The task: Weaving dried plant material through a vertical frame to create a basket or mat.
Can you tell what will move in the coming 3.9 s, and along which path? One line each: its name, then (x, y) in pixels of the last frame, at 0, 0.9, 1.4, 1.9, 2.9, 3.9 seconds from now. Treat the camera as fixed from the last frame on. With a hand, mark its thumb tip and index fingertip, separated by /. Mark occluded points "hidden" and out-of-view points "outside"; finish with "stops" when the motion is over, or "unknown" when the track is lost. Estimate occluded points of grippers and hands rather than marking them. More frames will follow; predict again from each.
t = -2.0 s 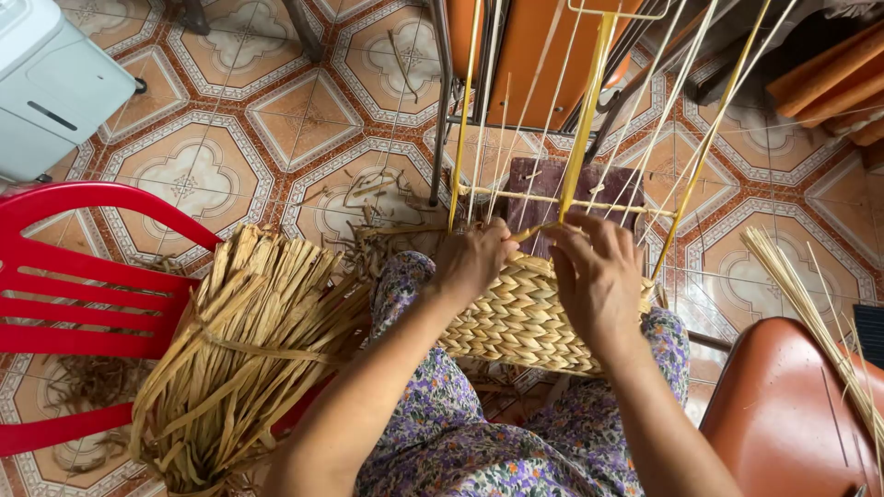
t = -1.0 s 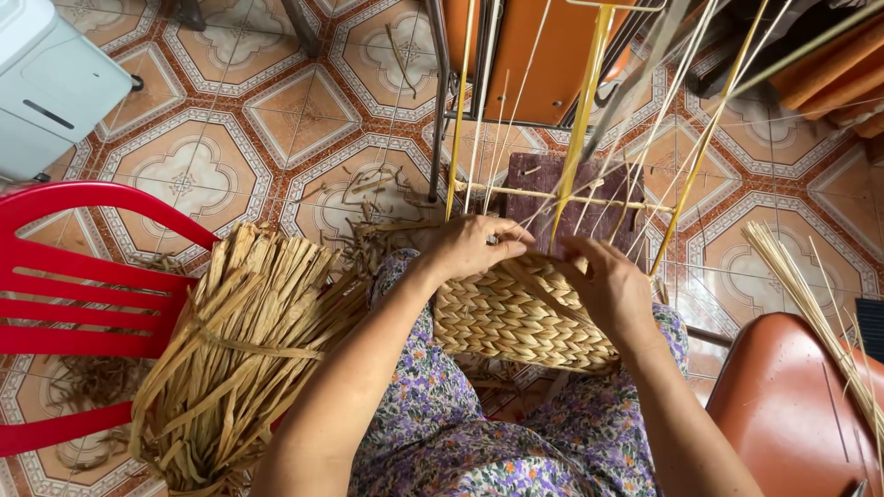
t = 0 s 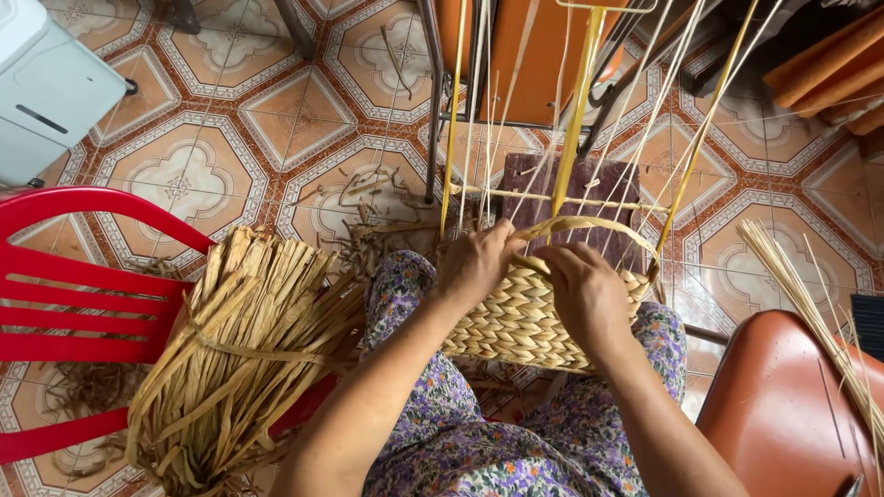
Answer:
dried plant strand: (587, 222) (620, 268) (612, 274) (578, 242) (639, 311) (590, 297)
left hand: (521, 236)/(507, 242) (532, 253)/(546, 243) (507, 235)/(506, 227) (538, 241)/(527, 245) (530, 239)/(531, 240) (442, 260)/(447, 249)
right hand: (544, 259)/(541, 248) (566, 263)/(575, 247) (568, 271)/(575, 273) (597, 249)/(598, 245) (568, 236)/(564, 216) (662, 265)/(654, 260)

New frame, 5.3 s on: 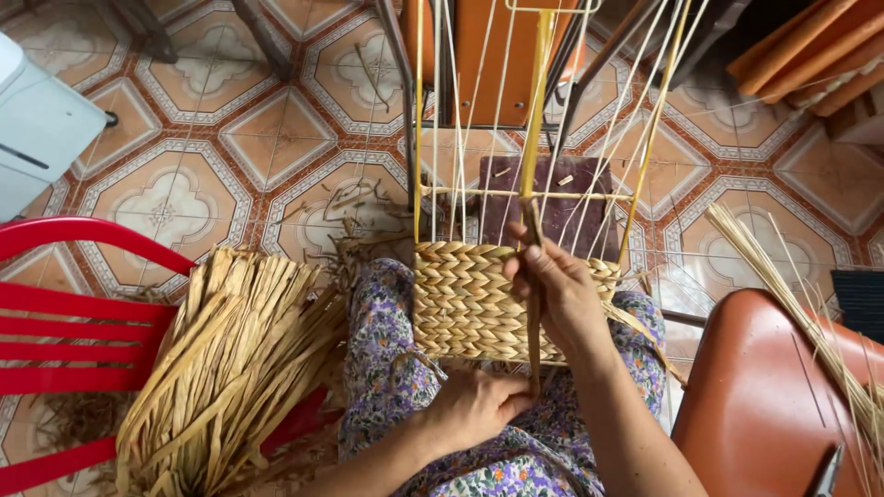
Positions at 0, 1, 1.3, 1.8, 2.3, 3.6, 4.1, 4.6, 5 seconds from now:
wire frame with woven panel: (500, 301) (521, 299) (511, 303) (512, 304) (510, 305) (511, 307) (515, 304) (512, 306) (522, 309)
dried plant strand: (628, 320) (611, 272) (633, 312) (633, 309) (632, 313) (599, 206) (585, 257) (591, 257) (616, 245)
dried plant strand: (533, 304) (561, 260) (636, 341) (635, 327) (630, 328) (562, 322) (589, 352) (546, 281) (560, 279)
left hand: (530, 405)/(521, 405) (509, 245)/(506, 251) (504, 234)/(505, 247) (504, 242)/(508, 247) (500, 229)/(498, 253) (518, 249)/(523, 247) (540, 250)/(550, 246) (539, 234)/(540, 236) (541, 240)/(534, 247)
right hand: (532, 253)/(508, 232) (585, 268)/(583, 251) (535, 270)/(534, 266) (530, 244)/(535, 239) (523, 240)/(526, 236) (578, 216)/(568, 216) (583, 258)/(585, 231) (540, 291)/(558, 275) (576, 247)/(575, 237)

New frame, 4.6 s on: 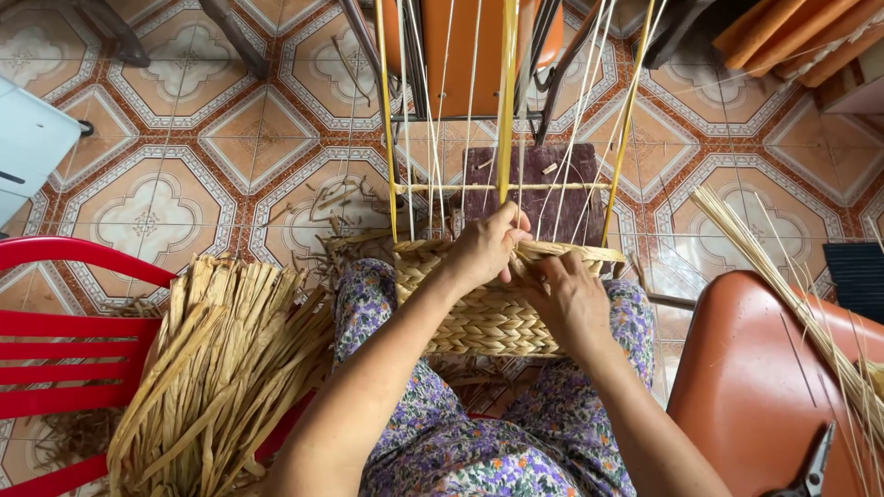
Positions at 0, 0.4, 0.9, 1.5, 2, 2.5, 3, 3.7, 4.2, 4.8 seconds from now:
wire frame with woven panel: (497, 304) (507, 306) (503, 305) (504, 305) (501, 302) (500, 302) (498, 301) (506, 305) (515, 308) (502, 305)
dried plant strand: (573, 251) (596, 238) (634, 182) (571, 255) (567, 255) (564, 256) (560, 257) (587, 257) (611, 205) (654, 218)
dried plant strand: (532, 276) (546, 273) (563, 269) (565, 282) (561, 280) (557, 277) (553, 274) (568, 283) (568, 277) (568, 270)
left hand: (522, 229)/(524, 231) (525, 234)/(520, 242) (522, 243)/(525, 243) (540, 250)/(532, 251) (540, 240)/(540, 243) (541, 242)/(541, 243) (537, 238)/(539, 241) (544, 228)/(536, 229) (543, 233)/(534, 246) (543, 240)/(543, 241)
right hand: (525, 286)/(543, 269) (557, 242)/(556, 231) (592, 197)/(585, 197) (558, 259)/(555, 224) (546, 255)/(561, 245) (546, 250)/(563, 246) (549, 256)/(577, 256) (569, 289)/(578, 280) (593, 238)/(592, 225) (640, 232)/(616, 233)

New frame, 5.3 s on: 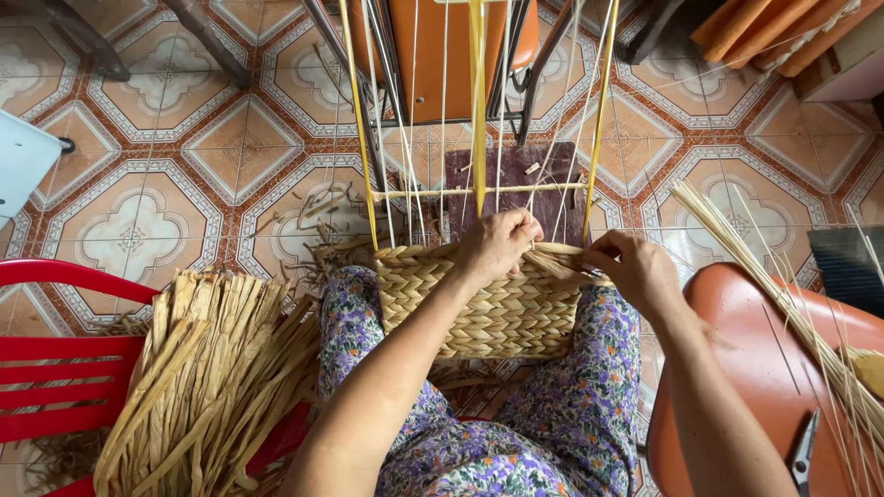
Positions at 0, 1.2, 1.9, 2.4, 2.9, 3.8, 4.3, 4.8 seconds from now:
wire frame with woven panel: (489, 304) (496, 320) (489, 311) (494, 328) (466, 289) (493, 314) (495, 320) (464, 293)
dried plant strand: (573, 257) (612, 280) (599, 343) (616, 352) (616, 240) (587, 256) (625, 258) (638, 237)
dried plant strand: (559, 276) (572, 343) (733, 186) (590, 256) (587, 268) (581, 286) (581, 275) (596, 278)
left hand: (535, 226)/(534, 235) (530, 248)/(544, 230) (563, 252)/(569, 238) (543, 253)/(546, 228) (553, 241)/(548, 240) (565, 236)/(567, 241) (554, 252)/(568, 213) (574, 243)/(566, 246)
right hand: (586, 255)/(593, 253) (556, 233)/(557, 213) (586, 264)/(598, 237) (586, 285)/(593, 277) (582, 251)/(580, 249) (595, 262)/(597, 256) (590, 290)/(593, 280) (607, 250)/(606, 248)

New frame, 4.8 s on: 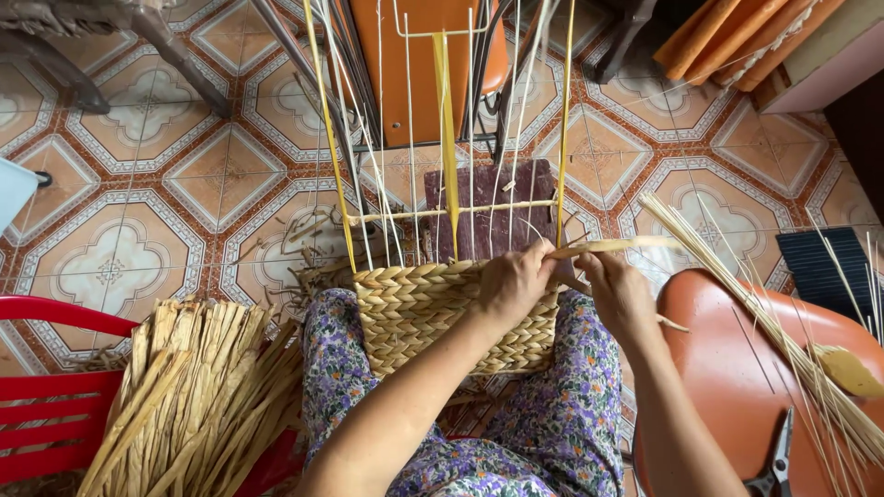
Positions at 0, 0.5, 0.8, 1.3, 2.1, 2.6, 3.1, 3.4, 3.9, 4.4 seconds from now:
dried plant strand: (615, 244) (561, 148) (571, 248) (615, 253) (628, 245) (603, 264) (534, 319) (526, 341) (550, 336) (569, 330)
dried plant strand: (577, 286) (647, 306) (574, 281) (587, 290) (572, 267) (573, 264) (625, 256) (570, 246) (539, 205) (542, 232)
left hand: (554, 252)/(547, 256) (537, 241)/(540, 243) (542, 245)/(545, 260) (540, 236)/(539, 222) (559, 246)/(558, 247) (558, 244)/(561, 245) (554, 245)/(560, 244) (555, 243)/(551, 249) (550, 229)/(540, 230) (539, 269)/(542, 255)
right hand: (586, 258)/(585, 256) (571, 226)/(566, 209) (586, 228)/(577, 224) (671, 227)/(652, 230) (566, 277)/(571, 245) (567, 278)/(568, 261) (567, 256)/(567, 253) (563, 252)/(574, 243) (563, 259)/(560, 226) (562, 262)/(557, 241)

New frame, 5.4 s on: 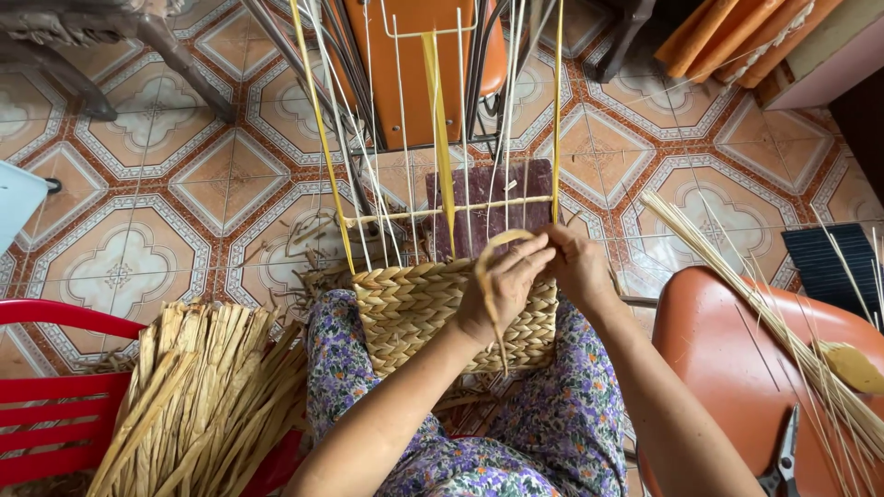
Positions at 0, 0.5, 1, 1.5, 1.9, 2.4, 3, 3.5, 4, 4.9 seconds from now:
wire frame with woven panel: (442, 306) (420, 309) (470, 323) (480, 321) (478, 317) (480, 321) (470, 319) (488, 324) (491, 330) (473, 326)
dried plant strand: (486, 283) (507, 305) (495, 310) (484, 316) (495, 312) (505, 287) (516, 256) hidden hidden (500, 230)
dried plant strand: (550, 251) (549, 240) (547, 228) (546, 216) hidden hidden hidden hidden hidden hidden
left hand: (543, 258)/(550, 250) (500, 268)/(489, 255) (513, 256)/(505, 247) (530, 233)/(527, 238) (487, 248)/(484, 254) (497, 273)/(495, 273) (518, 242)/(522, 226) (512, 272)/(498, 222) (504, 296)/(489, 256) (506, 258)/(506, 250)
right hand: (547, 243)/(540, 241) (542, 240)/(545, 236) (527, 258)/(527, 243) (541, 244)/(541, 241) (527, 245)/(520, 243) (542, 239)/(535, 234) (526, 247)/(523, 239) (516, 252)/(508, 253) (521, 243)/(520, 241) (508, 245)/(504, 242)

